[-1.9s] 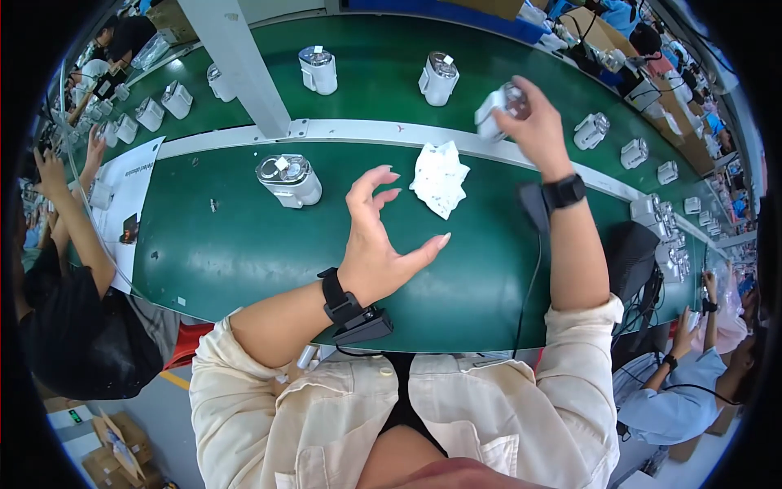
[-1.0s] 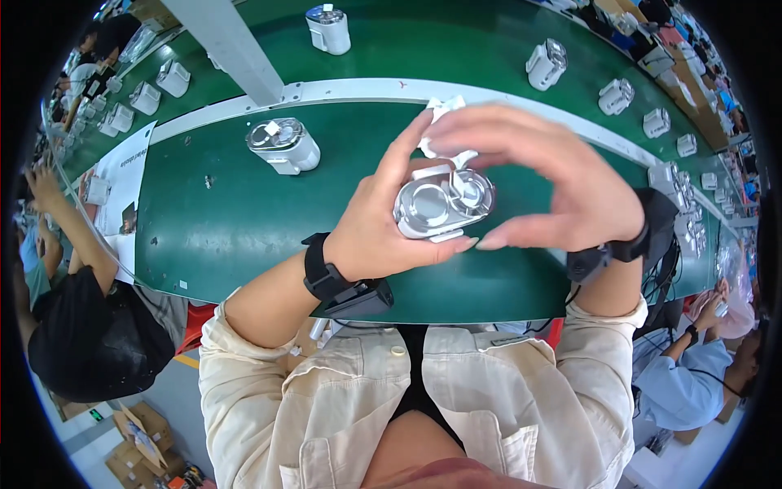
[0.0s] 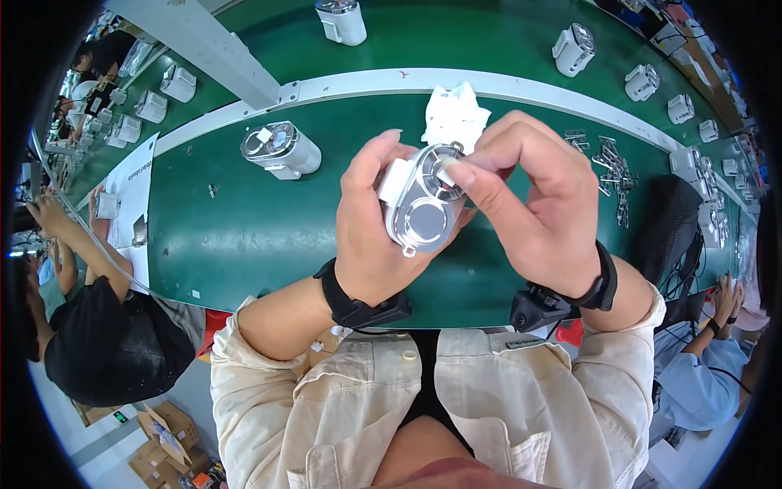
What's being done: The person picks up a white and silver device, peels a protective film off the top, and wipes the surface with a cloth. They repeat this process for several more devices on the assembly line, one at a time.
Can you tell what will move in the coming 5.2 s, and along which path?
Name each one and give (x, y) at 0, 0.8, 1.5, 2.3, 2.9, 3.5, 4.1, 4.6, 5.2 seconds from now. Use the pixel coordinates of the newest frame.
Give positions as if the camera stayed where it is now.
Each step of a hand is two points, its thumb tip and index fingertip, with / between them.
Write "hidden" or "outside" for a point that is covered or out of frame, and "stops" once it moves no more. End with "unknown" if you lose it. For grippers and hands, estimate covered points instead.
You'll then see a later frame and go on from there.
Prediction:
white and silver device: (422, 199) (426, 202) (431, 182) (423, 190) (426, 183) (417, 189) (429, 169) (411, 158) (546, 39)
left hand: (465, 212)/(399, 130) (457, 212)/(397, 133) (463, 202)/(408, 121) (463, 207)/(399, 129) (471, 215)/(408, 126) (459, 204)/(387, 130) (464, 200)/(401, 125) (470, 196)/(399, 113) (474, 200)/(395, 117)
right hand: (458, 175)/(475, 173) (460, 181)/(465, 155) (478, 186)/(458, 159) (470, 193)/(460, 159) (478, 187)/(456, 162) (467, 193)/(447, 123) (450, 150)/(410, 125) (450, 103)/(411, 107) (549, 1)/(558, 2)

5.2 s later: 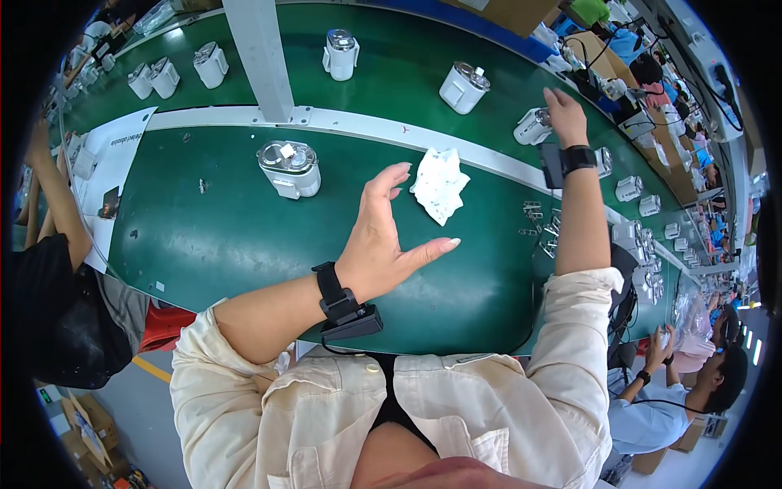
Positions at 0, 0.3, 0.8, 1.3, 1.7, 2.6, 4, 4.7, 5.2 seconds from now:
white and silver device: (533, 127) (553, 143) stops
white and silver device: (464, 87) (470, 94) (457, 255) (458, 252) (454, 244) (465, 233) (498, 237) (492, 240) (447, 197)
left hand: (448, 249)/(401, 167) (446, 239)/(403, 159) (455, 300)/(449, 193) (441, 277)/(432, 195) (433, 254)/(423, 194) (429, 252)/(419, 195) (440, 266)/(415, 201) (443, 263)/(419, 198) (441, 252)/(415, 174)
right hand: (541, 89)/(548, 90) (466, 94)/(478, 77) (487, 256)/(471, 208) (469, 235)/(476, 228) (464, 232)/(468, 227) (463, 249)/(467, 220) (459, 221)/(411, 189) (459, 221)/(414, 183) (428, 212)/(444, 142)

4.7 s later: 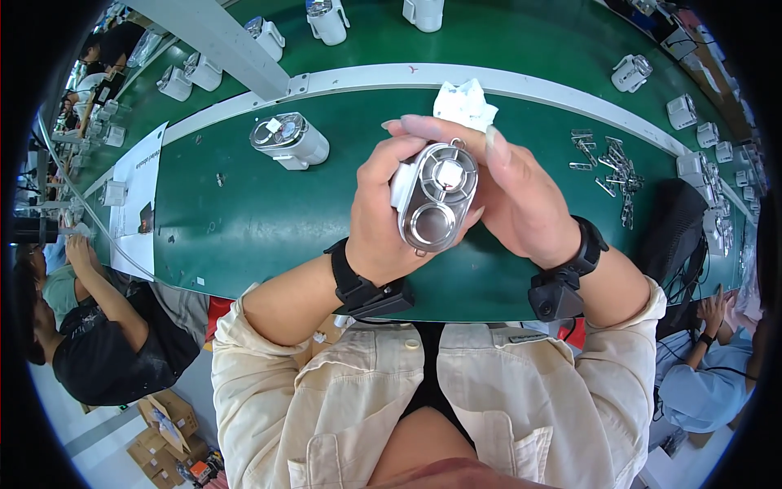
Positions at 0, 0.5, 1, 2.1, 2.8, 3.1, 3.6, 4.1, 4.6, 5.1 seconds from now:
white and silver device: (434, 196) (441, 132) (643, 76) stops
white and silver device: (326, 20) (326, 20) (326, 20) (456, 163) (444, 189) (441, 185) (439, 178) (438, 188) (445, 196) (450, 187)
left hand: (471, 215)/(414, 144) (471, 202)/(411, 115) (473, 201)/(410, 115) (469, 201)/(419, 95) (469, 208)/(429, 125) (460, 198)/(423, 124) (434, 167)/(425, 123) (467, 221)/(421, 133) (456, 204)/(418, 131) (457, 202)/(425, 135)
right hand: (461, 163)/(405, 126) (439, 157)/(445, 72) (526, 9)/outside (490, 227)/(441, 134) (489, 187)/(491, 162) (494, 166)/(487, 148) (491, 184)/(487, 149) (465, 157)/(440, 132) (478, 156)/(409, 150) (473, 145)/(409, 136)

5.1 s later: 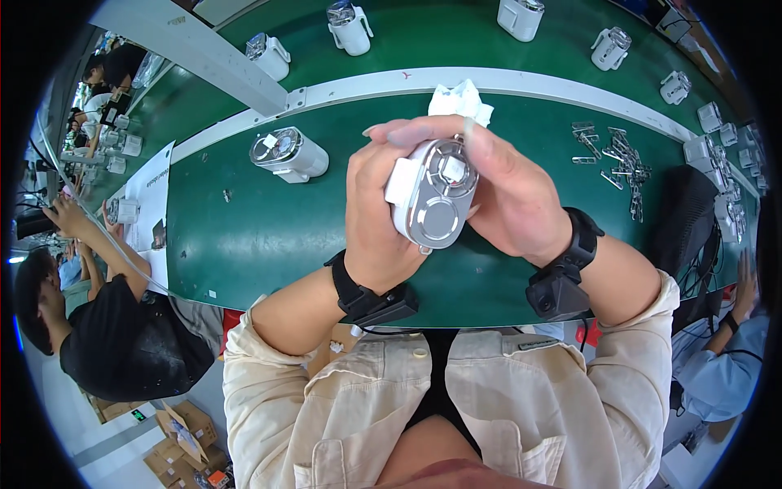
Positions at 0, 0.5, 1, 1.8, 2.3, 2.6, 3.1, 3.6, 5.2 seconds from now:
white and silver device: (431, 192) (428, 193) (430, 207) (423, 184) (434, 193) (424, 169) (519, 18) (521, 29) (521, 29)
white and silver device: (349, 27) (349, 27) (349, 27) (349, 27) (349, 27) (349, 27) (349, 27) (356, 25) (425, 172)
left hand: (453, 204)/(411, 139) (461, 209)/(411, 144) (458, 225)/(410, 159) (472, 213)/(383, 136) (468, 227)/(448, 177) (458, 195)/(427, 124) (473, 200)/(392, 107) (453, 177)/(372, 98) (471, 202)/(419, 118)
right hand: (456, 146)/(394, 141) (447, 160)/(383, 151) (455, 197)/(381, 157) (409, 226)/(425, 103) (416, 233)/(434, 112) (419, 204)/(432, 94) (510, 16)/outside (432, 27)/outside (470, 152)/(458, 136)

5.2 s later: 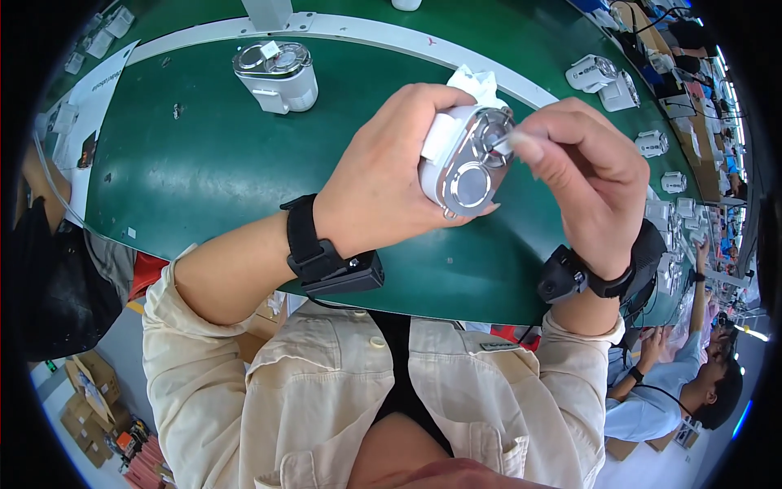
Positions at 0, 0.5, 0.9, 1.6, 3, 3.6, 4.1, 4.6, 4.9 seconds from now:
white and silver device: (466, 160) (455, 155) (451, 149) (451, 146) (447, 159) (437, 153) (575, 43) (585, 48) (585, 48)
white and silver device: (407, 4) (407, 4) (407, 4) (407, 4) (407, 4) (407, 4) (407, 4) outside (467, 110)
left hand: (480, 203)/(471, 101) (469, 188)/(459, 97) (466, 174)/(453, 90) (464, 196)/(449, 99) (457, 200)/(448, 115) (447, 195)/(438, 104) (460, 180)/(419, 62) (454, 157)/(416, 61) (449, 153)/(403, 31)
right hand: (519, 161)/(517, 140) (510, 137)/(507, 124) (502, 141)/(503, 120) (496, 111)/(469, 73) (489, 130)/(418, 87) (458, 144)/(410, 98) (572, 36)/(550, 27) (487, 12)/(514, 2) (495, 140)/(463, 68)

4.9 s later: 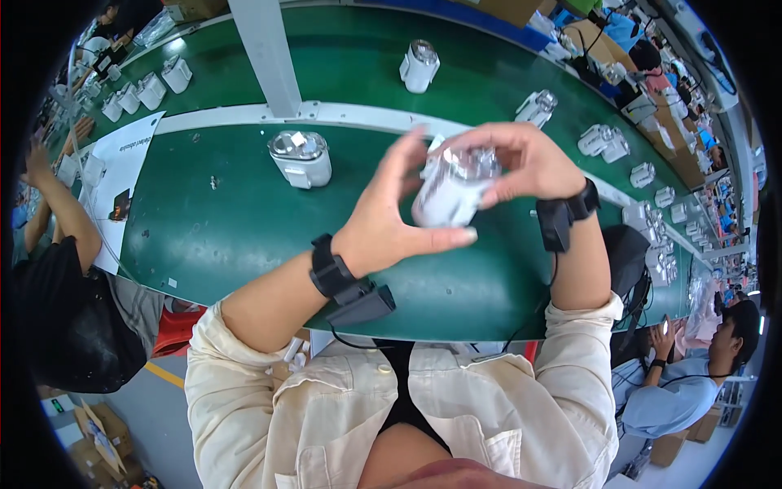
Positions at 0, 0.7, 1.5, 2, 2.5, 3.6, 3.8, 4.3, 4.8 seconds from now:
white and silver device: (453, 186) (438, 214) (434, 223) (429, 217) (434, 227) (432, 246) (431, 235) (433, 222) (429, 73)
left hand: (449, 218)/(403, 125) (456, 243)/(425, 148) (447, 246)/(427, 164) (443, 244)/(421, 175) (446, 255)/(424, 175) (459, 263)/(450, 178) (458, 254)/(444, 165) (451, 251)/(428, 157) (435, 204)/(374, 124)
right hand: (482, 201)/(450, 149) (472, 200)/(468, 186) (461, 211)/(457, 190) (452, 224)/(448, 194) (438, 209)/(409, 174) (458, 231)/(413, 202) (454, 215)/(408, 194) (447, 204)/(409, 190) (421, 54)/(407, 58)

